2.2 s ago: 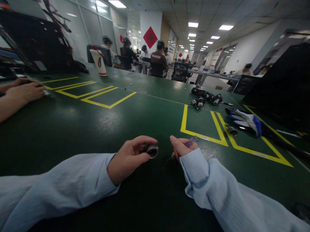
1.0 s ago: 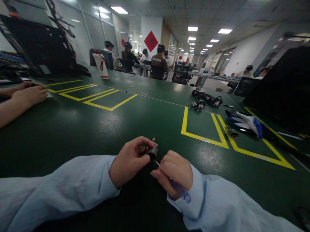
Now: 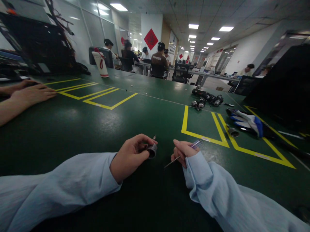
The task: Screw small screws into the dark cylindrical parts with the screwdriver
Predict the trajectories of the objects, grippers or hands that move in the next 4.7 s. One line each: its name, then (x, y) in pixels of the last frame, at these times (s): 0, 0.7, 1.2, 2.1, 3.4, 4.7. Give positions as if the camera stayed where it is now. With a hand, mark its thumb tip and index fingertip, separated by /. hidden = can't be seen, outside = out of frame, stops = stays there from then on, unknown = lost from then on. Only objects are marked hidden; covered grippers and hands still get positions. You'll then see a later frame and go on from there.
dark cylindrical metal part: (152, 150) (154, 148) (153, 147) (150, 141) (157, 122) (156, 127)
purple-handled screwdriver: (184, 153) (180, 153) (178, 165) (179, 163) (180, 131) (177, 135)
left hand: (152, 153)/(155, 145) (156, 151)/(159, 139) (156, 149)/(158, 139) (152, 140)/(155, 135) (164, 129)/(160, 121) (165, 129)/(158, 130)
right hand: (172, 140)/(182, 158) (172, 139)/(177, 158) (167, 159)/(167, 169) (168, 157)/(166, 166) (180, 128)/(181, 130) (173, 133)/(173, 135)

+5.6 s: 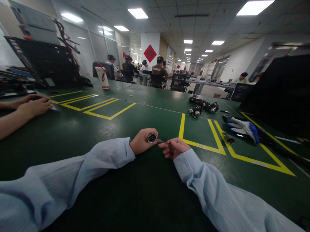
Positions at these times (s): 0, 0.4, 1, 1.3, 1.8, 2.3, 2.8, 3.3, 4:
dark cylindrical metal part: (152, 138) (152, 139) (153, 141) (153, 141) (154, 142) (154, 141) (154, 144) (155, 147) (155, 147)
purple-handled screwdriver: (170, 144) (171, 145) (171, 147) (171, 146) (172, 151) (172, 146) (171, 153) (173, 148) (174, 152)
left hand: (160, 141)/(155, 141) (160, 141)/(155, 142) (161, 145)/(156, 144) (162, 145)/(157, 144) (161, 146)/(157, 145) (162, 145)/(157, 145) (161, 148)/(157, 147) (162, 151)/(159, 149) (161, 152)/(158, 148)
right hand: (170, 142)/(170, 144) (169, 143)/(169, 145) (169, 145)/(170, 147) (171, 143)/(171, 146) (167, 147)/(166, 151) (171, 143)/(173, 146) (165, 149)/(164, 153) (172, 145)/(173, 147) (170, 150)/(169, 154)

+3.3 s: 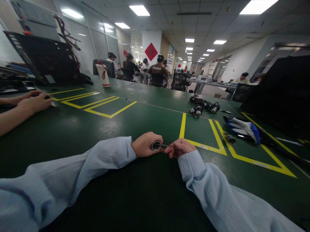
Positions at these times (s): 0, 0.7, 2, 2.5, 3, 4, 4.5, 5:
dark cylindrical metal part: (155, 146) (156, 146) (155, 142) (154, 163) (154, 194) (150, 189) (147, 187) (153, 199)
purple-handled screwdriver: (174, 147) (176, 152) (174, 146) (184, 139) (181, 138) (188, 155) (179, 183) (185, 183)
left hand: (163, 150)/(160, 148) (162, 151)/(159, 147) (164, 147)/(158, 145) (169, 192)/(164, 191) outside outside (147, 198)/(155, 188) (155, 209)/(162, 201)
right hand: (173, 144)/(174, 147) (172, 149)/(170, 154) (174, 144)/(174, 147) (188, 136)/(189, 140) (182, 135)/(182, 137) (182, 139)/(187, 156) (175, 171)/(170, 188) (173, 175)/(182, 188)

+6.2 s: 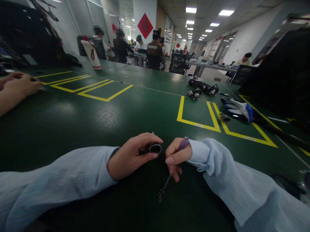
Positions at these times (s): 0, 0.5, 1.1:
right hand: (166, 162)/(171, 173) (163, 167)/(169, 177) (158, 174)/(165, 182)

